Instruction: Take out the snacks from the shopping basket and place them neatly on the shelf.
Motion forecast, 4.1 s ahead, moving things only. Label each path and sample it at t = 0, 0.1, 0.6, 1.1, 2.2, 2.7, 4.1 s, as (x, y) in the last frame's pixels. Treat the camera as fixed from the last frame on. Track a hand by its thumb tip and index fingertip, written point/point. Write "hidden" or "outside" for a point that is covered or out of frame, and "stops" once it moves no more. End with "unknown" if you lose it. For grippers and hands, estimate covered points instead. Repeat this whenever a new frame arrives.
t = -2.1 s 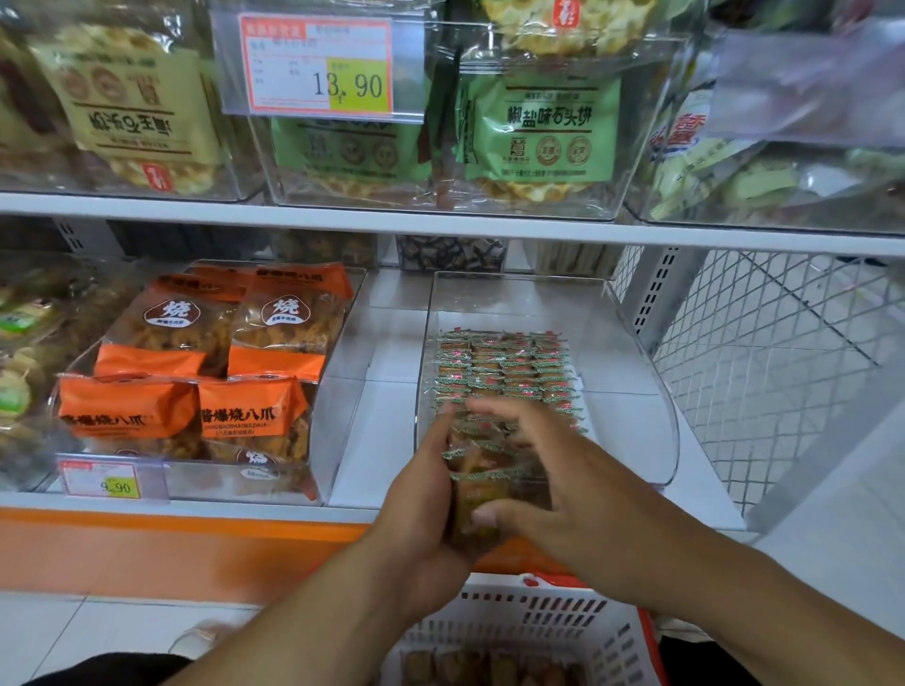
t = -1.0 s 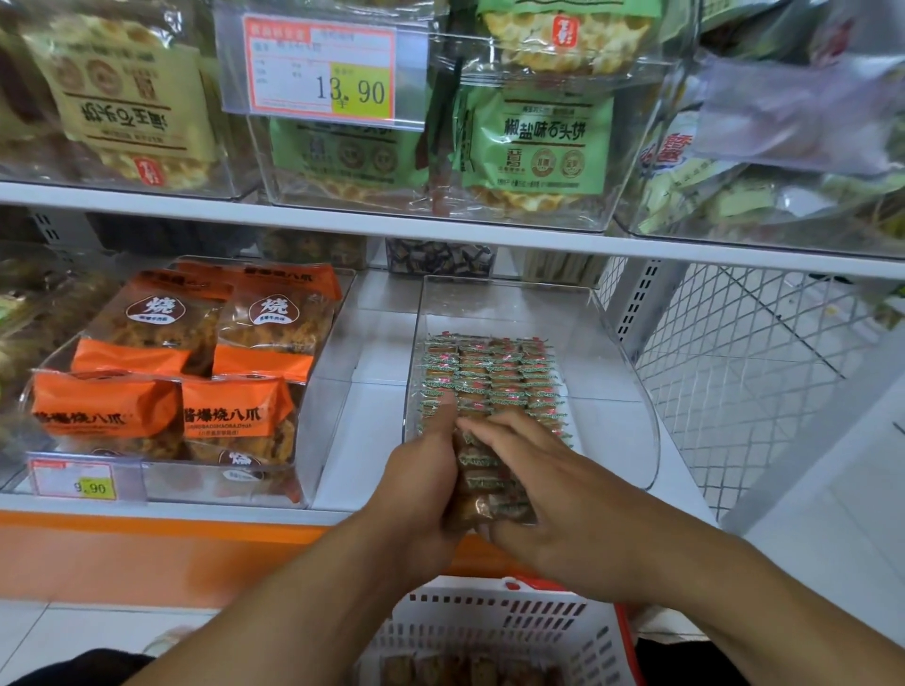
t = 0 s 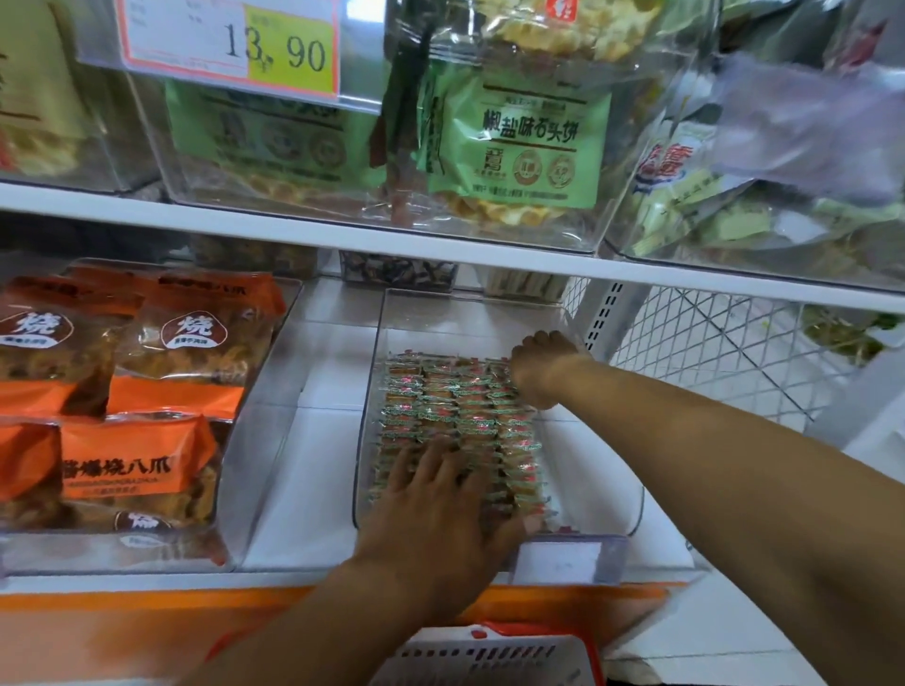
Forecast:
left hand: (532, 518)/(494, 456) (533, 516)/(492, 456) (535, 514)/(489, 464) (536, 513)/(491, 465) outside outside outside
right hand: (532, 378)/(530, 363) (529, 381)/(532, 364) (530, 375)/(530, 367) (544, 381)/(538, 369) outside outside outside

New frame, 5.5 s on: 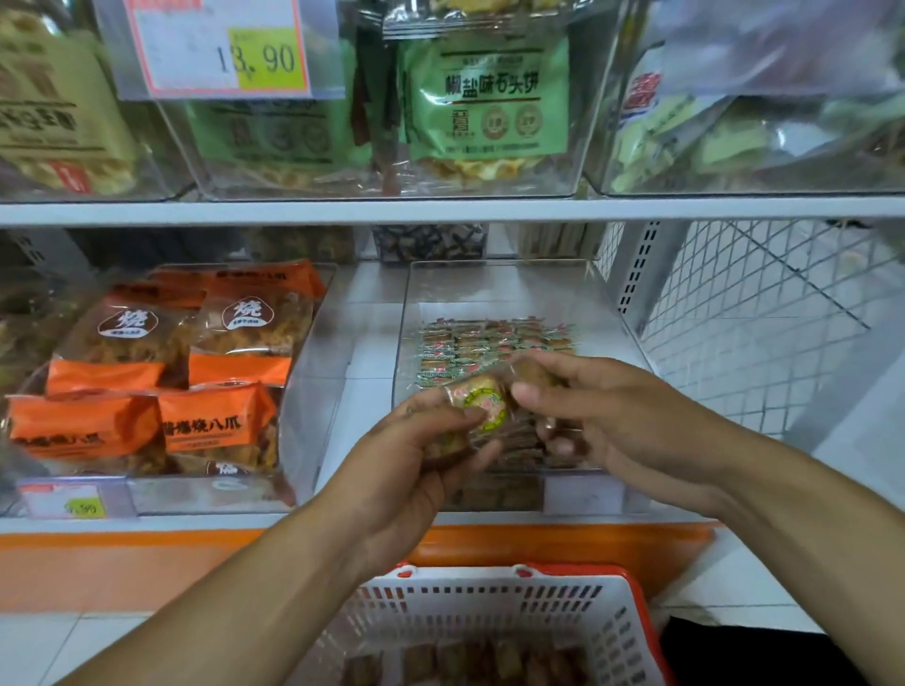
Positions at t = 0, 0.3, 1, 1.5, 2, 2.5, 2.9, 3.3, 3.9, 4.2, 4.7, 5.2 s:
bunch of small wrapped snacks: (488, 407) (481, 391) (490, 379) (495, 445) (491, 458) (472, 377) (455, 394) (463, 378) (444, 438) (450, 448) (470, 435) (514, 398)
left hand: (484, 421)/(485, 393) (470, 406)/(480, 375) (474, 406)/(481, 365) (500, 422)/(508, 413) (498, 431)/(507, 426) (423, 358)/(430, 347) (431, 374)/(437, 363) (382, 335)/(430, 367) (395, 355)/(441, 371) (421, 360)/(452, 352) (428, 353)/(500, 393) (435, 346)/(541, 381)
right hand: (518, 400)/(490, 373) (520, 403)/(498, 352) (547, 389)/(512, 353) (543, 458)/(501, 408) (527, 463)/(493, 423) (531, 400)/(495, 371) (481, 399)/(450, 384) (504, 378)/(476, 345) (460, 492)/(434, 383) (449, 505)/(434, 390) (468, 494)/(426, 353) (492, 466)/(477, 340)

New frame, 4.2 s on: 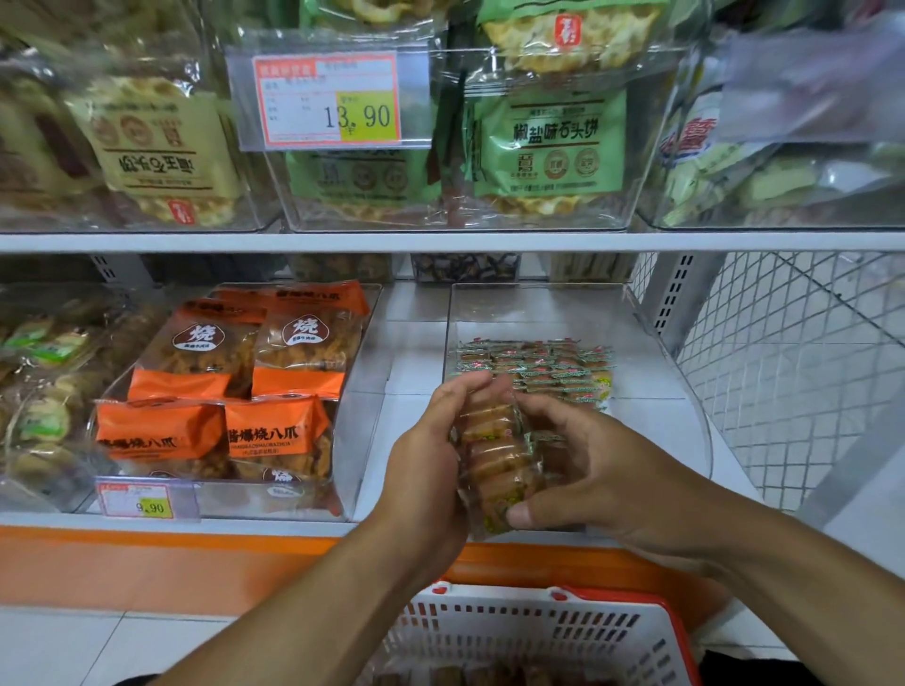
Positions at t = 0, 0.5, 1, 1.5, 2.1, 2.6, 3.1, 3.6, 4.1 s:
bunch of small wrapped snacks: (501, 464) (520, 452) (563, 418) (607, 387) (605, 392) stops
left hand: (473, 378)/(501, 371) (480, 372)/(546, 412) (486, 366)/(588, 402) (576, 516)/(553, 448) (563, 538)/(546, 452) (556, 544)/(535, 450) outside/(472, 650) outside outside
right hand: (504, 518)/(485, 407) (520, 509)/(483, 372) (544, 482)/(530, 361) (636, 412)/(605, 361) (609, 422)/(596, 352) (623, 404)/(614, 369) outside/(557, 679) outside/(524, 657) outside/(484, 665)

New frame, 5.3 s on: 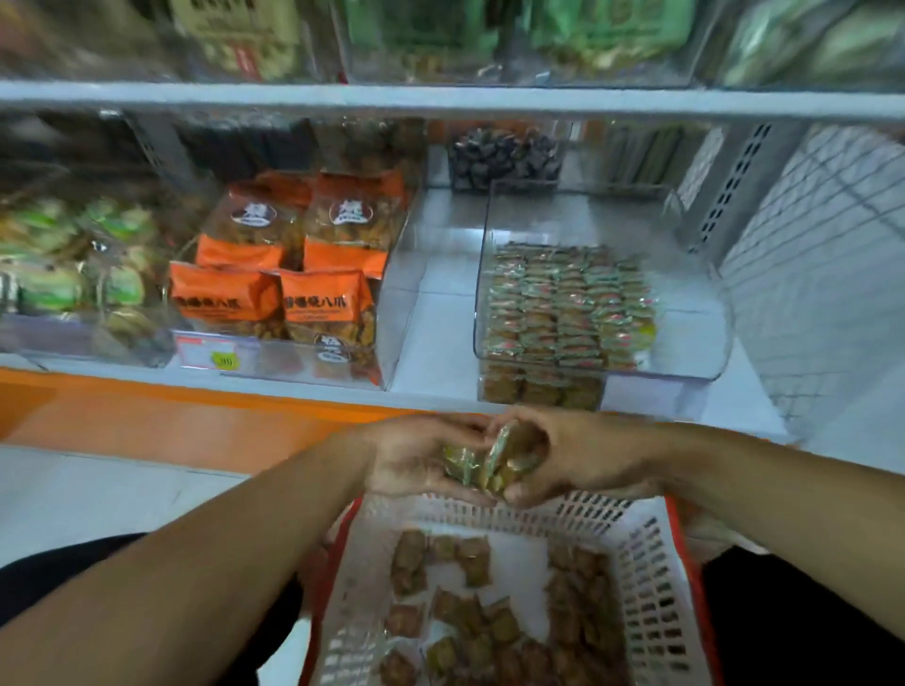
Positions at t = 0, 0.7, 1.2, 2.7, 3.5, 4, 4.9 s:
bunch of small wrapped snacks: (491, 458) (541, 261) (521, 272) (539, 337) (545, 305) (545, 314) (559, 324)
left hand: (495, 446)/(519, 437) (505, 279)/(521, 246) (513, 283)/(506, 243) (542, 302)/(558, 308) (534, 273)/(548, 295) (588, 303)/(567, 299) (579, 296)/(573, 302)
right hand: (515, 503)/(488, 449) (576, 243)/(548, 243) (562, 259)/(529, 281) (569, 349)/(530, 300) (551, 333)/(549, 257) (665, 274)/(679, 221) (641, 346)/(639, 309)

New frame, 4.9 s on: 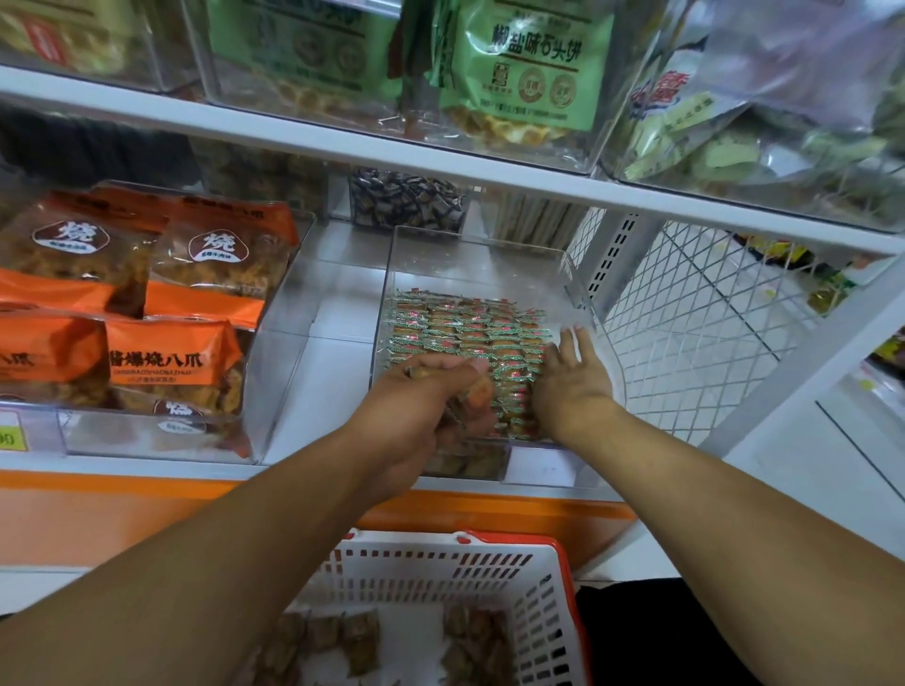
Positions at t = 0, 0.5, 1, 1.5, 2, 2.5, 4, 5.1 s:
bunch of small wrapped snacks: (464, 393) (462, 368) (420, 381) (438, 383) (436, 385) (441, 394) (559, 407) (515, 406)
left hand: (485, 365)/(479, 369) (458, 314)/(483, 336) (414, 324)/(460, 342) (418, 353)/(457, 314) (425, 344)/(443, 305) (405, 342)/(434, 299) (484, 484)/(519, 415) (472, 488)/(482, 480)
right hand: (541, 406)/(538, 366) (460, 388)/(459, 339) (488, 378)/(434, 357) (461, 383)/(466, 332) (469, 409)/(463, 348) (488, 440)/(463, 376) (578, 418)/(568, 396) (533, 452)/(524, 464)

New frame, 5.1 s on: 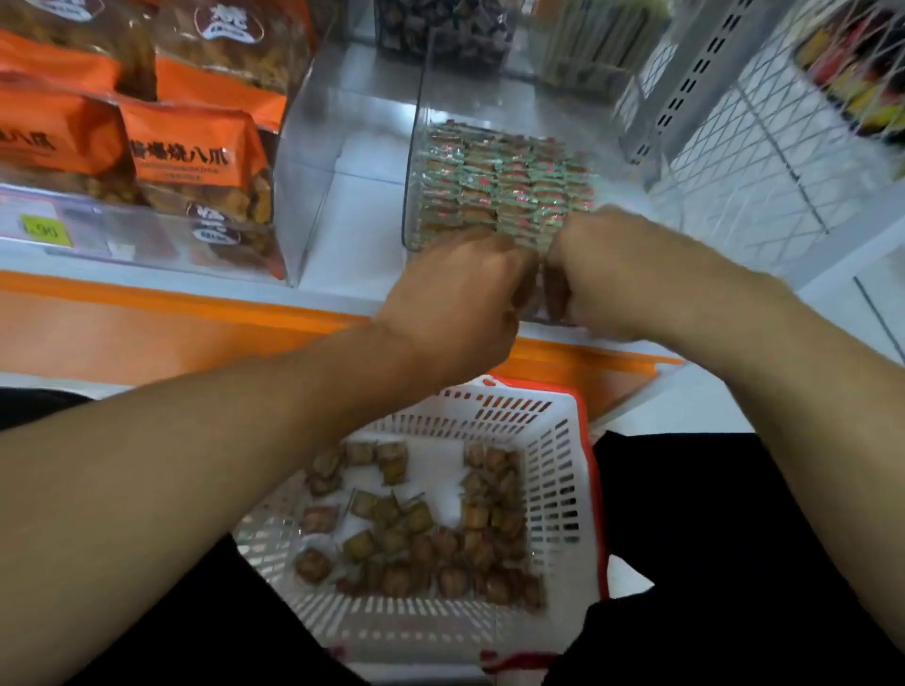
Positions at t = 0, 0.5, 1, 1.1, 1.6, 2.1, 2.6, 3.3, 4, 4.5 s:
bunch of small wrapped snacks: (552, 255) (585, 247) (585, 247) (585, 247) (585, 247) (585, 247) hidden hidden hidden hidden
bunch of small wrapped snacks: (396, 516) (396, 516) (411, 528) (415, 531) (406, 498) (428, 424) (520, 85) (469, 119) (487, 102) (513, 117)
left hand: (507, 307)/(518, 301) (389, 551)/(383, 497) (405, 589)/(391, 493) (406, 589)/(398, 504) (382, 542)/(379, 518) (417, 454)/(432, 456) (491, 211)/(503, 198) (496, 212)/(511, 183) (455, 215)/(453, 175) (509, 214)/(489, 155)
right hand: (572, 282)/(561, 293) (448, 538)/(443, 489) (413, 558)/(419, 517) (412, 555)/(419, 535) (425, 517)/(428, 523) (451, 446)/(430, 405) (496, 221)/(499, 139) (535, 235)/(477, 175) (559, 172)/(545, 107) (524, 217)/(508, 187)

